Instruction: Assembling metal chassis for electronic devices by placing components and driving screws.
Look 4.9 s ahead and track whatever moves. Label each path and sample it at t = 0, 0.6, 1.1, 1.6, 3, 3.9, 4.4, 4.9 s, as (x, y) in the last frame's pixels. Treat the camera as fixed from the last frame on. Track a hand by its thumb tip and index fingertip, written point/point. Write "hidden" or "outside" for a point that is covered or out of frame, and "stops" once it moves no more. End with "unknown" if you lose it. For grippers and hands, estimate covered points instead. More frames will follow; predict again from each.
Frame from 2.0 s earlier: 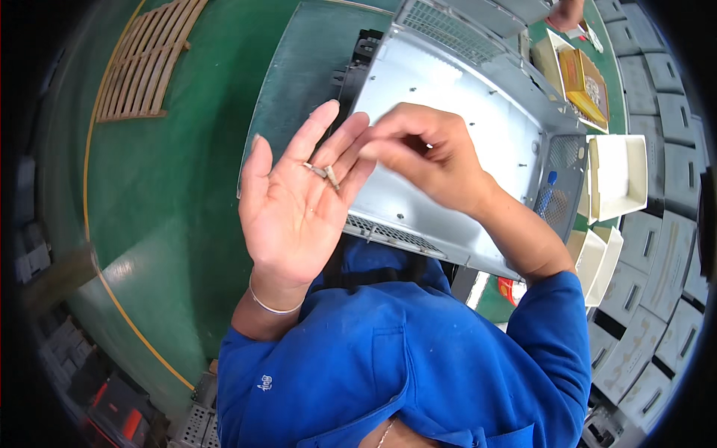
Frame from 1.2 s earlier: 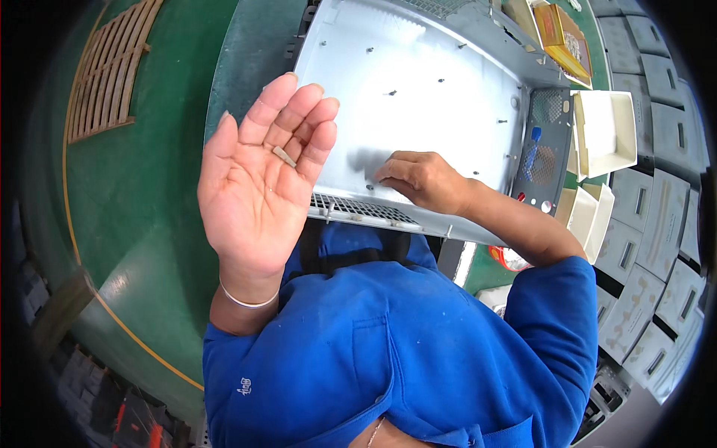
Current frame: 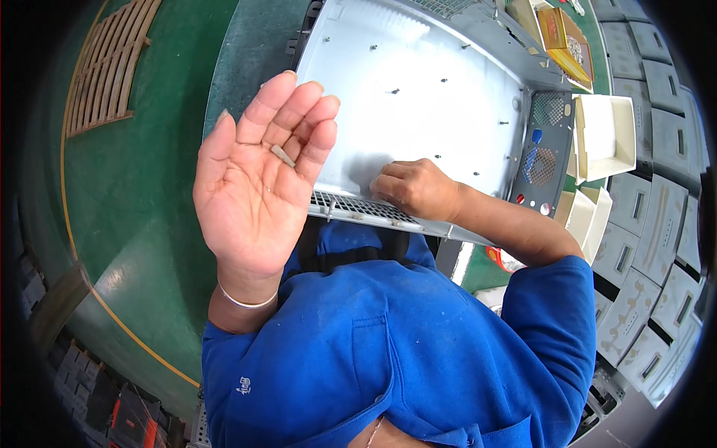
small beige sleeve: (283, 156) (302, 161) (289, 155) (325, 160) hidden hidden hidden hidden
left hand: (218, 118)/(288, 77) (241, 119)/(315, 83) (227, 117)/(295, 76) (278, 112)/(342, 87) (450, 207)/(479, 203) (494, 212)/(503, 204) (486, 203)/(493, 198) (472, 198)/(478, 190)
right hand: (379, 196)/(382, 188) (364, 189)/(378, 183) (375, 197)/(377, 188) (373, 193)/(376, 181) (576, 300)/(584, 290) (560, 184)/(565, 178) (539, 230)/(541, 225) (575, 218)/(577, 214)

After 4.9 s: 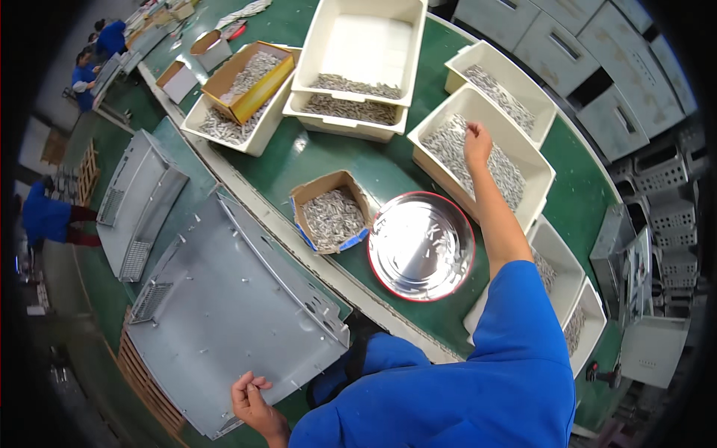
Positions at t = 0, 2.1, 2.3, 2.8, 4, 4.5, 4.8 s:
white plastic sleeve: hidden hidden hidden hidden (172, 387) (181, 340) (181, 343)
white plastic sleeve: hidden hidden hidden hidden (202, 423) (212, 438) (210, 435)
white plastic sleeve: hidden hidden hidden hidden (203, 420) (214, 437) (214, 436)
left hand: (248, 385)/(249, 374) (272, 380)/(266, 370) (268, 382)/(262, 372) (202, 383)/(206, 368) (192, 419)/(193, 408) (203, 433)/(203, 423) (201, 431)/(202, 419)
right hand: (467, 130)/(464, 124) (243, 121)/(249, 117) (233, 107)/(237, 111) (229, 378)/(208, 380) (175, 388)/(173, 386) (181, 337)/(178, 337) (179, 340)/(180, 341)

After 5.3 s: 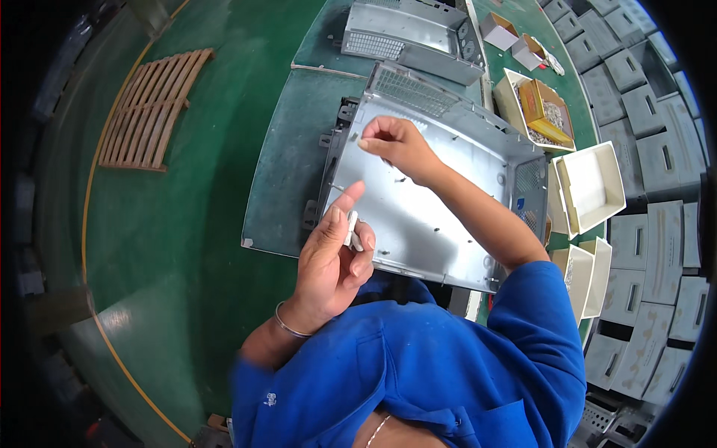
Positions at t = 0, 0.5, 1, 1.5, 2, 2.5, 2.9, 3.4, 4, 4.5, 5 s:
white plastic sleeve: (351, 226) (393, 131) (386, 140) stops
white plastic sleeve: (357, 242) (354, 252) (353, 250) (353, 247) (387, 219) (452, 162) (443, 165) (442, 164) (440, 165) (439, 165) hidden
left hand: (332, 210)/(361, 188) (345, 210)/(377, 201) (350, 219)/(370, 220) (329, 204)/(375, 195) (357, 198)/(393, 188) (193, 209)/(201, 193) (207, 233)/(205, 225) (224, 210)/(222, 198) (241, 202)/(240, 188) (252, 208)/(250, 187) (296, 205)/(296, 185)
right hand: (364, 151)/(364, 146) (393, 137)/(393, 136) (391, 143)/(388, 140) (388, 140)/(389, 134) (396, 213)/(391, 201) (450, 160)/(449, 154) (442, 165)/(445, 161) (441, 166)/(440, 161) stops

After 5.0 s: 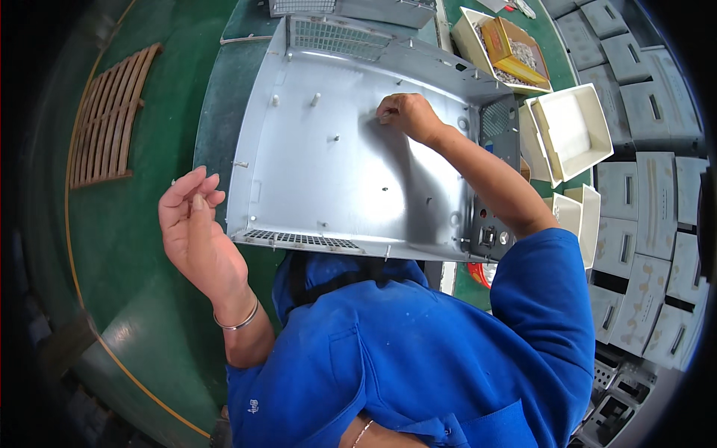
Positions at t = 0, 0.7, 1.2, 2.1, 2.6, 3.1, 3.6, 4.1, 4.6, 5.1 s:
left hand: (193, 197)/(191, 174) (212, 193)/(210, 170) (206, 195)/(204, 176) (203, 191)/(201, 180) (211, 197)/(212, 187) (213, 207)/(214, 197) (222, 192)/(224, 181) (226, 193)/(233, 180) (235, 208)/(240, 196) (211, 189)/(221, 177)
right hand: (384, 120)/(382, 115) (386, 120)/(389, 118) (509, 43)/(504, 36) (481, 75)/(479, 75) (477, 77)/(477, 77) (472, 76)/(472, 78) (509, 64)/(499, 51) (394, 183)/(392, 180) (399, 188)/(397, 186) (394, 190)/(394, 190)

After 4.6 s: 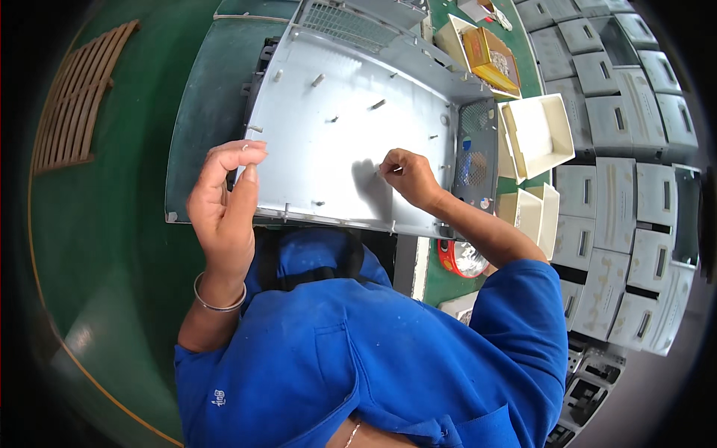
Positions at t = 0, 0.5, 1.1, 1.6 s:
open metal chassis: (364, 132) (364, 132) (364, 132) (377, 125)
left hand: (249, 171)/(259, 157) (218, 151)/(232, 139) (242, 101)/(244, 97) (277, 88)/(266, 75)
right hand: (387, 173)/(386, 171) (381, 175)/(381, 175) (491, 161)/(484, 160) (483, 144)/(480, 133)

